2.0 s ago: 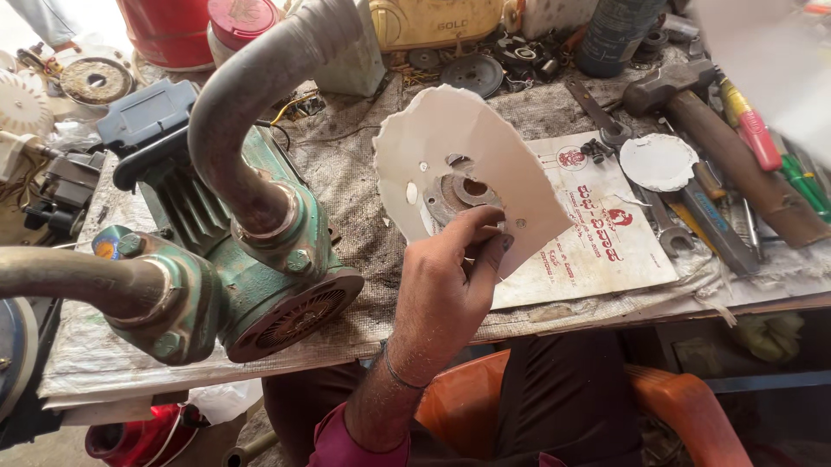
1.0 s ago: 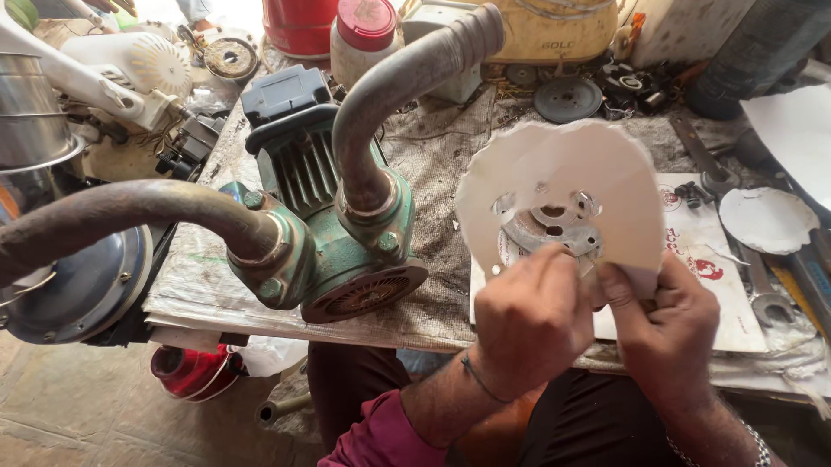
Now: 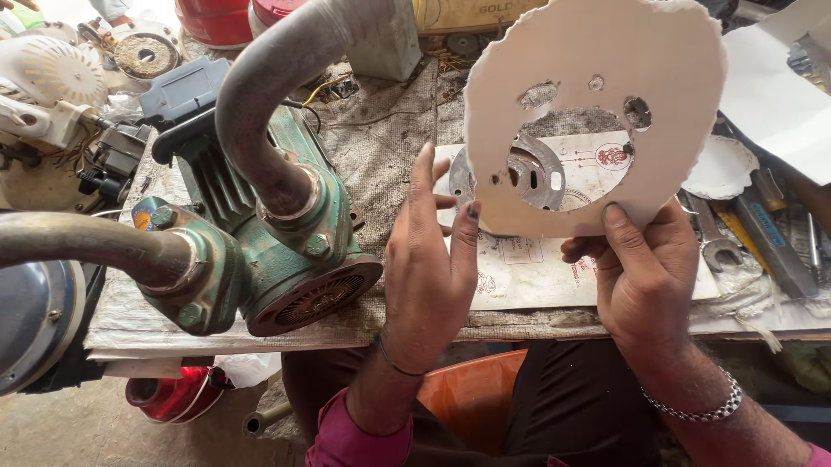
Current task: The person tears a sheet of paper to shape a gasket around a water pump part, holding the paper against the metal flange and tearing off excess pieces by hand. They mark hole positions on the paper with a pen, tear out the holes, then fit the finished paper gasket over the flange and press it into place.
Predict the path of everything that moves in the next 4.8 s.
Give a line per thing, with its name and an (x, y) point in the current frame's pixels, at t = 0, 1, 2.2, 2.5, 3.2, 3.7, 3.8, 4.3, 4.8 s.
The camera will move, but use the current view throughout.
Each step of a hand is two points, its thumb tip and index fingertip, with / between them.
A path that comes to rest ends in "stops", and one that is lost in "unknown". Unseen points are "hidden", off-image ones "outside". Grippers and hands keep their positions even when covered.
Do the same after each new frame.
cream paper gasket with holes: (591, 114) (569, 125) (570, 119) (542, 134) (480, 220) (498, 227) (500, 229) (589, 123) (701, 99)
left hand: (473, 207)/(428, 150) (472, 207)/(449, 143) (506, 215)/(476, 157) (548, 223)/(530, 185) (574, 269)/(580, 257) (591, 263)/(601, 250) (597, 264)/(603, 246) (720, 169)/(707, 165) outside/(830, 114)
right hand: (616, 211)/(616, 197) (623, 208)/(631, 182) (611, 214)/(645, 179) (575, 240)/(622, 193) (599, 275)/(611, 252) (608, 270)/(625, 246) (608, 271)/(628, 259) (723, 191)/(737, 183) (816, 158)/(814, 150)

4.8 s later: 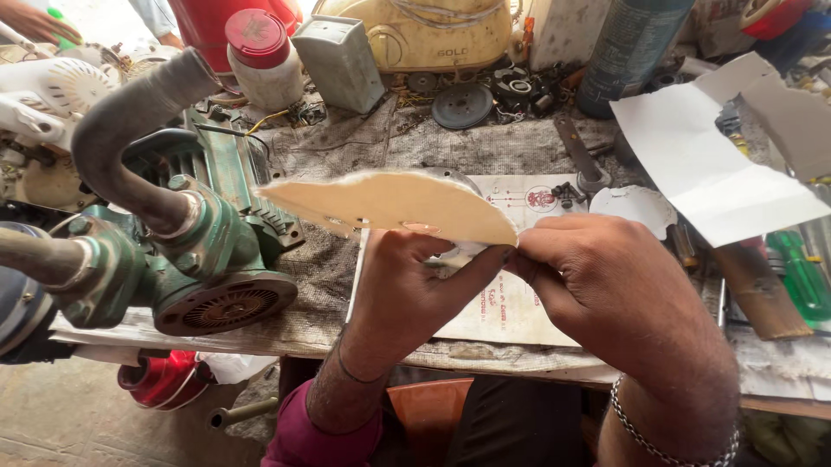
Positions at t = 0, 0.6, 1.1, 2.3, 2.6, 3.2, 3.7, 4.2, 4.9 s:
cream paper gasket with holes: (396, 210) (339, 204) (299, 230) (300, 241) (294, 219) (286, 224) (298, 222) (300, 218) (312, 190)
left hand: (499, 249)/(497, 235) (403, 265)/(405, 253) (367, 278)/(371, 271) (383, 285)/(390, 271) (375, 281)/(379, 270) (368, 274)/(368, 262) (374, 276)/(371, 260) (375, 261)/(362, 246) (375, 242)/(364, 201)
right hand: (508, 269)/(513, 261) (428, 289)/(435, 275) (392, 300)/(399, 278) (398, 294)/(413, 274) (385, 298)/(400, 278) (376, 289)/(390, 277) (388, 290)/(392, 268) (384, 269)/(394, 250) (413, 255)/(410, 228)

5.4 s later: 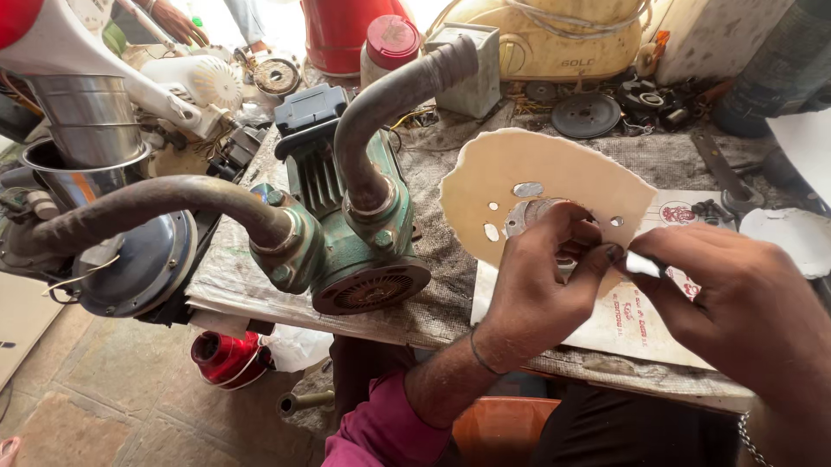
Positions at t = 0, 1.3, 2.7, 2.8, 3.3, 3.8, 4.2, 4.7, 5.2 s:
cream paper gasket with holes: (545, 208) (544, 193) (562, 190) (554, 190) (552, 191) (552, 178) (549, 186) (552, 180) (536, 175)
long curved torn paper strip: (643, 265) (632, 296) (673, 294) (668, 307) (681, 313) (626, 313) (633, 312) (628, 312) (591, 286)
left hand: (614, 254)/(599, 232) (601, 256)/(603, 220) (623, 257)/(619, 190) (617, 257)/(615, 190) (614, 260)/(607, 191) (611, 250)/(594, 179) (616, 258)/(611, 191) (620, 245)/(608, 178) (615, 247)/(601, 166)
right hand: (637, 279)/(635, 246) (641, 278)/(639, 258) (664, 266)/(665, 250) (653, 267)/(654, 254) (650, 258)/(654, 247) (645, 261)/(647, 252) (660, 260)/(663, 241) (656, 253)/(658, 238) (641, 262)/(651, 240)

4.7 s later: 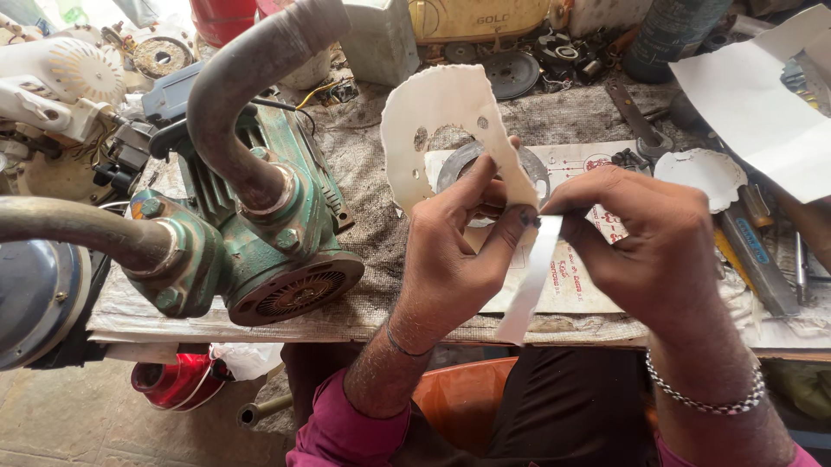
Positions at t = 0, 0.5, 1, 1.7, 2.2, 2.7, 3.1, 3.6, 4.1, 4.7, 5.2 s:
long curved torn paper strip: (532, 279) (500, 257) (498, 267) (469, 254) (494, 255) (500, 263) (566, 334) (638, 114) (657, 126) stops
left hand: (525, 212)/(507, 146) (522, 214)/(500, 134) (529, 218)/(495, 121) (522, 213)/(487, 127) (514, 216)/(475, 125) (524, 212)/(472, 116) (500, 197)/(446, 110) (504, 193)/(452, 104) (538, 219)/(478, 112) (533, 225)/(513, 138) (512, 203)/(490, 132)
right hand: (559, 215)/(557, 201) (548, 225)/(553, 203) (558, 219)/(562, 201) (552, 216)/(553, 204) (548, 220)/(551, 203) (564, 212)/(559, 197) (568, 253)/(581, 226) (655, 164)/(692, 131) (563, 231)/(566, 210) (548, 231)/(556, 211) (565, 251)/(573, 235)

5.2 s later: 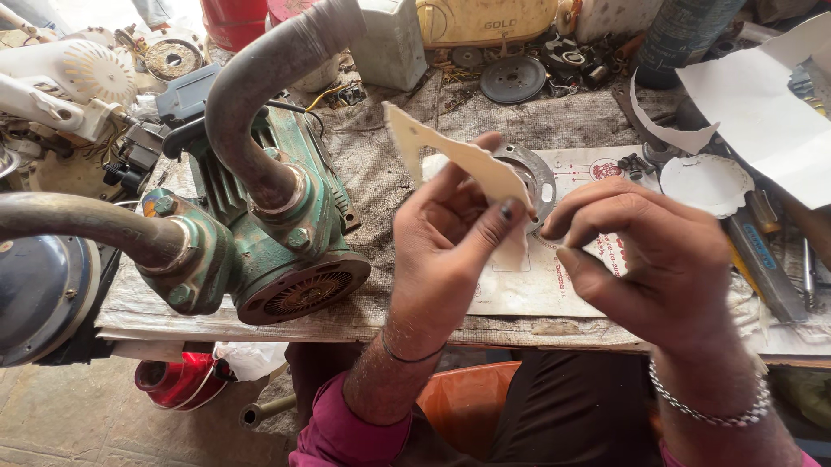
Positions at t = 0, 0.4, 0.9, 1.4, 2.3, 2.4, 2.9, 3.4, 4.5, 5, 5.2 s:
cream paper gasket with holes: (465, 169) (454, 175) (471, 180) (447, 191) (466, 199) (469, 200) (465, 192) (454, 184) (466, 179) stops
left hand: (517, 207)/(495, 138) (495, 196)/(462, 119) (525, 216)/(507, 169) (521, 220)/(519, 201) (530, 232)/(530, 220) (526, 231)/(530, 214) (533, 232)/(522, 210) (520, 223)/(499, 192) (531, 231)/(505, 168) (532, 233)/(502, 155) (527, 228)/(502, 171)
right hand: (568, 254)/(576, 239) (564, 212)/(560, 196) (560, 214)/(561, 195) (548, 222)/(556, 197) (552, 236)/(561, 218) (547, 239)/(553, 219) (544, 250)/(554, 232) (542, 229)/(552, 228) (549, 260)/(554, 235) (561, 247)/(565, 230) (560, 261)/(560, 234)

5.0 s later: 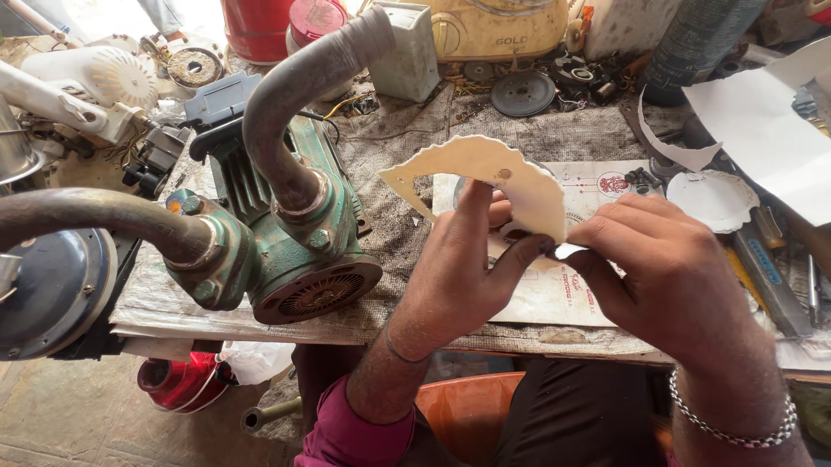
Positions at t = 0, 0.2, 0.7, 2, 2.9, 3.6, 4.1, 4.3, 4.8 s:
short torn paper strip: (569, 250) (561, 257) (559, 241) (575, 250) (559, 256) (545, 274) (544, 274) (541, 253) (558, 211)
left hand: (544, 239)/(517, 164) (538, 234)/(515, 179) (538, 236)/(514, 175) (538, 233)/(507, 156) (545, 233)/(509, 174) (545, 230)/(517, 182) (539, 236)/(515, 186) (546, 233)/(517, 180) (536, 236)/(511, 178)

